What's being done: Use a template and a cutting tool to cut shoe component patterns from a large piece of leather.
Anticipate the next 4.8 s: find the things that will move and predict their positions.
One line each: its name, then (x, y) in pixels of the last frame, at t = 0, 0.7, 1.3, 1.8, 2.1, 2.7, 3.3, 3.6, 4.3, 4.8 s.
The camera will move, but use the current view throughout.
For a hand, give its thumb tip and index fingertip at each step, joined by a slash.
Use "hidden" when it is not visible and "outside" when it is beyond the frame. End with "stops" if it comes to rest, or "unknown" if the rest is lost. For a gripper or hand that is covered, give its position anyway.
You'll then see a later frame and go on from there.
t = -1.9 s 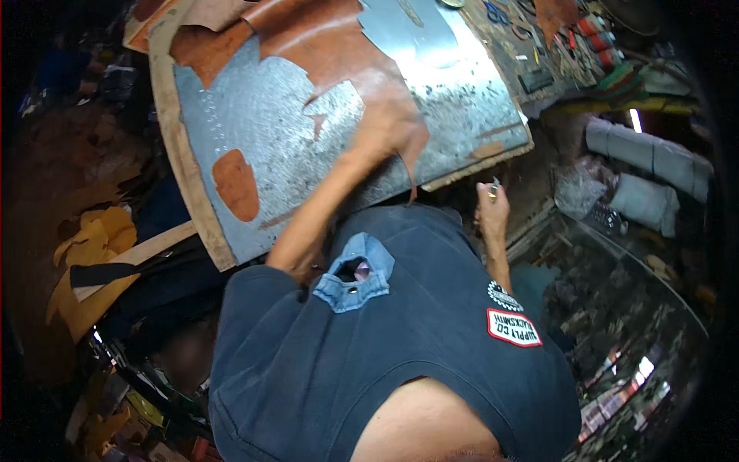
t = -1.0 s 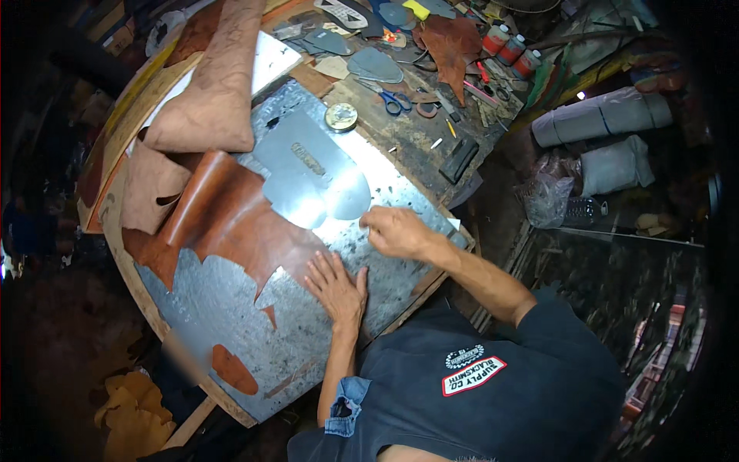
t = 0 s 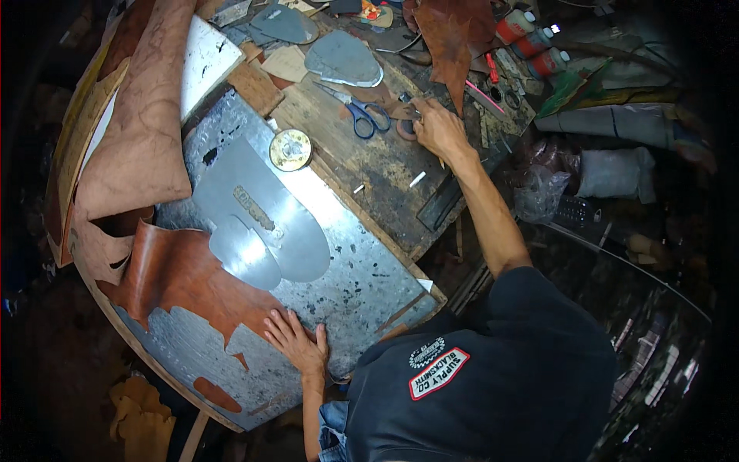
cutting knife with brass collar: (413, 112) (416, 143) (403, 113) (312, 19) outside outside outside (296, 4) (291, 41) (251, 7)
long brown leather scrap: (404, 111) (370, 136) (379, 148) stops
rounded grey template: (283, 23) (283, 23) (283, 23) (280, 19) outside outside (285, 12) stops
angular blue-grey template: hidden hidden hidden hidden hidden hidden hidden (223, 16) (226, 61) (228, 79)
mottled white template: (232, 13) (232, 13) (232, 13) (232, 13) (232, 13) (232, 13) (232, 13) (236, 11) (245, 6) (251, 3)
right hand: (417, 120)/(417, 101) (403, 143)/(403, 141) (397, 112)/(401, 108) (290, 45)/(307, 28) (315, 2)/(325, 1) outside outside (233, 26)/(239, 8) (263, 51)/(262, 48) (244, 15)/(256, 5)

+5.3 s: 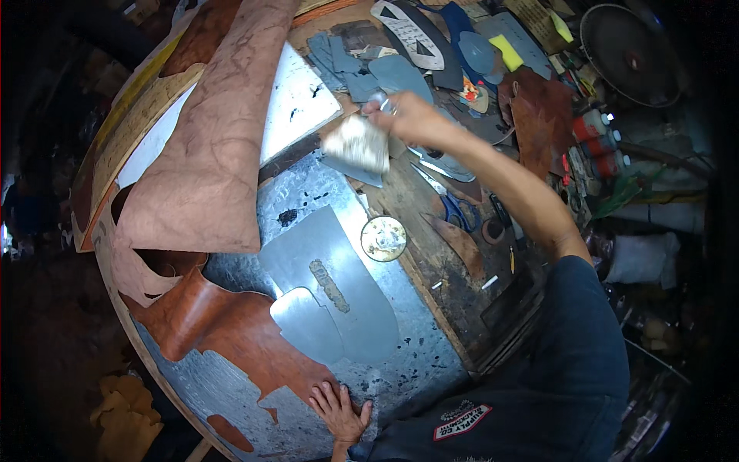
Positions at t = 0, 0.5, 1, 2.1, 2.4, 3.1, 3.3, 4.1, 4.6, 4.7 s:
cutting knife with brass collar: (387, 106) (412, 69) (372, 75) (384, 82) (378, 106) (415, 77) (421, 63) (439, 78) (454, 92) (456, 107)
rounded grey template: (401, 79) (408, 61) (423, 77) stops
mottled white template: (357, 143) (370, 177) stops
plain beige card template: (387, 132) (387, 132) (387, 132) (387, 132) (386, 139) (381, 95) (391, 65) (380, 61) stops
small reddish-brown leather piece: (382, 148) (382, 148) (382, 148) (382, 148) (382, 148) (382, 148) (382, 148) (364, 127) (414, 110) (412, 134)
right hand: (368, 120)/(375, 113) (412, 79)/(411, 67) (353, 103)/(382, 82) (378, 88)/(387, 80) (367, 124)/(390, 107) (386, 77)/(390, 77) (405, 72)/(418, 66) (361, 135)/(373, 130) (429, 98)/(426, 93) (444, 116)/(442, 117)

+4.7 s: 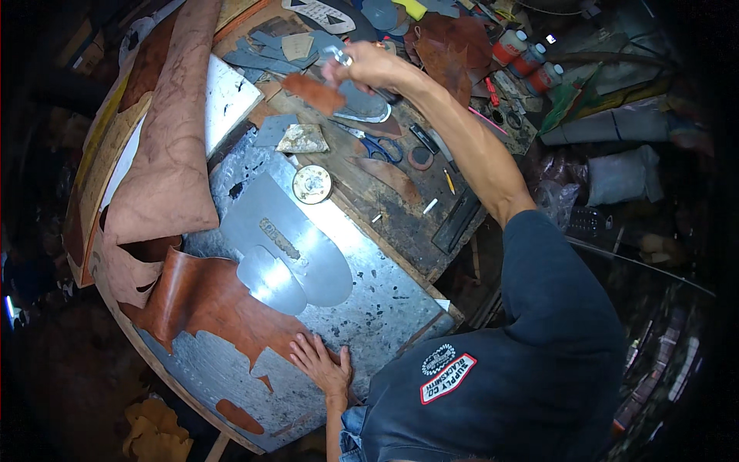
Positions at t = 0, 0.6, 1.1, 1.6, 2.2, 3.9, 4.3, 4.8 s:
cutting knife with brass collar: (344, 60) (384, 68) (413, 32) (432, 40) (322, 363) (375, 359) stops
tan card template marked SP-115: (386, 51) (386, 51) (388, 47) (382, 56) (300, 362) (330, 353) stops
small reddish-brown leather piece: (313, 92) (337, 135) (337, 135) (337, 135) hidden hidden hidden hidden
left hand: (344, 346)/(315, 334) (344, 346)/(315, 332) (344, 342)/(315, 330) (346, 342)/(315, 330) (362, 402)/(350, 391) (334, 367)/(296, 355) stops
right hand: (336, 70)/(336, 72) (376, 77)/(378, 78) (399, 39)/(397, 40) (401, 30)/(394, 25) (293, 361)/(280, 350) (369, 361)/(354, 349) stops

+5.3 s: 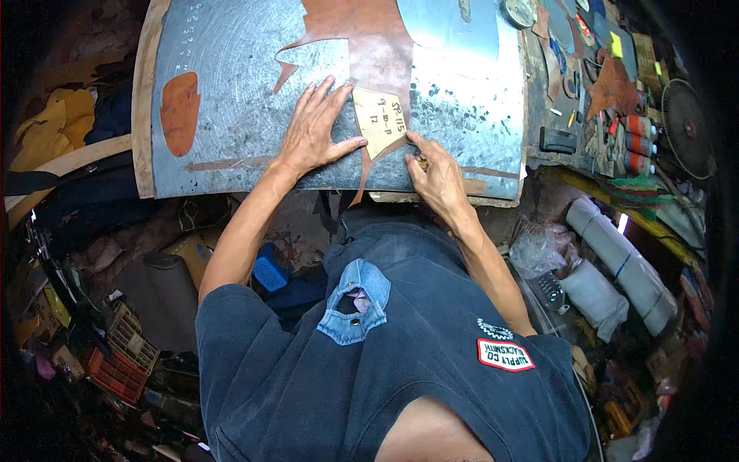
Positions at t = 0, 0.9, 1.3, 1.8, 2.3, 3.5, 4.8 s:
cutting knife with brass collar: (420, 163) (406, 164) (365, 107) (367, 107) (375, 134) (439, 153) (391, 97)
tan card template marked SP-115: (380, 119) (390, 131) (391, 129) (393, 127) (395, 124) (387, 124) (384, 123)
left hand: (364, 143)/(353, 85) (394, 129)/(376, 119) (440, 125)/(429, 101) (442, 133)/(454, 112) (402, 128)/(398, 117) (378, 141)/(382, 126) (375, 150)/(381, 116)
right hand: (412, 157)/(412, 131) (410, 173)/(410, 149) (364, 116)/(367, 96) (364, 110)/(369, 88) (378, 145)/(382, 131) (428, 163)/(427, 145) (400, 100)/(392, 88)

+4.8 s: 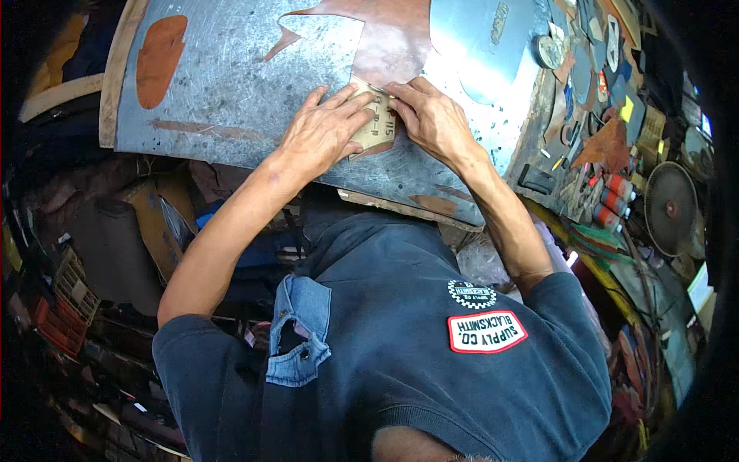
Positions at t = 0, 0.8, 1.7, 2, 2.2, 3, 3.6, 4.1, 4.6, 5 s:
cutting knife with brass collar: (388, 96) (417, 103) (402, 119) (399, 147) (398, 163) (367, 151) (362, 149) (389, 137) (406, 127) (431, 119)
tan card template marked SP-115: (372, 120) (373, 118) (369, 106) (373, 114) (374, 115) (365, 104) (364, 102) (370, 102) stops
left hand: (354, 145)/(371, 112) (353, 145)/(371, 112) (358, 137)/(385, 114) (357, 136)/(382, 117) (358, 137)/(382, 117) (346, 132)/(358, 101) (344, 134)/(359, 98) (342, 129)/(365, 118) (357, 140)/(369, 122) (358, 140)/(370, 115)
right hand: (397, 102)/(393, 86) (430, 111)/(423, 96) (400, 124)/(406, 107) (397, 152)/(404, 138) (397, 168)/(404, 156) (383, 152)/(368, 147) (381, 148)/(367, 143) (408, 137)/(394, 131) (421, 132)/(408, 127) (435, 124)/(425, 117)

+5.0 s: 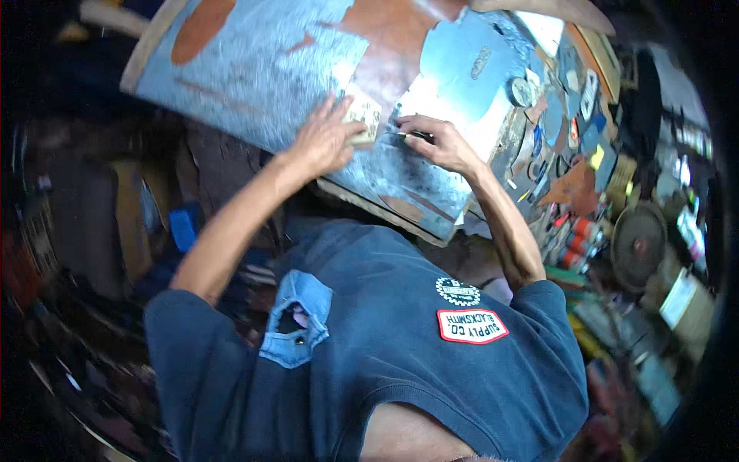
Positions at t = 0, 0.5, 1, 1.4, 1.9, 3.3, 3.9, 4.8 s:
cutting knife with brass collar: (410, 133) (402, 137) (410, 153) (433, 166) (551, 151) (553, 116) (538, 131) (491, 174)
tan card template marked SP-115: (361, 115) (371, 126) (372, 138) (407, 105) (402, 126) (388, 127) (398, 122) (491, 133)
brown leather piece cut to template shape: (363, 141) (370, 153) (380, 164) (462, 142) (459, 159) (442, 156) (458, 154) (561, 138)
left hand: (343, 143)/(357, 123) (358, 113)/(350, 85) (372, 121)/(386, 118) (404, 91)/(417, 94) (405, 120)/(408, 110) (393, 122)/(392, 115) (402, 120)/(404, 110) (483, 122)/(491, 115)
right hand: (412, 137)/(405, 131) (399, 130)/(397, 127) (396, 148)/(398, 142) (425, 153)/(421, 157) (546, 139)/(543, 145) (549, 117)/(551, 122) (588, 140)/(585, 144) (490, 159)/(497, 151)

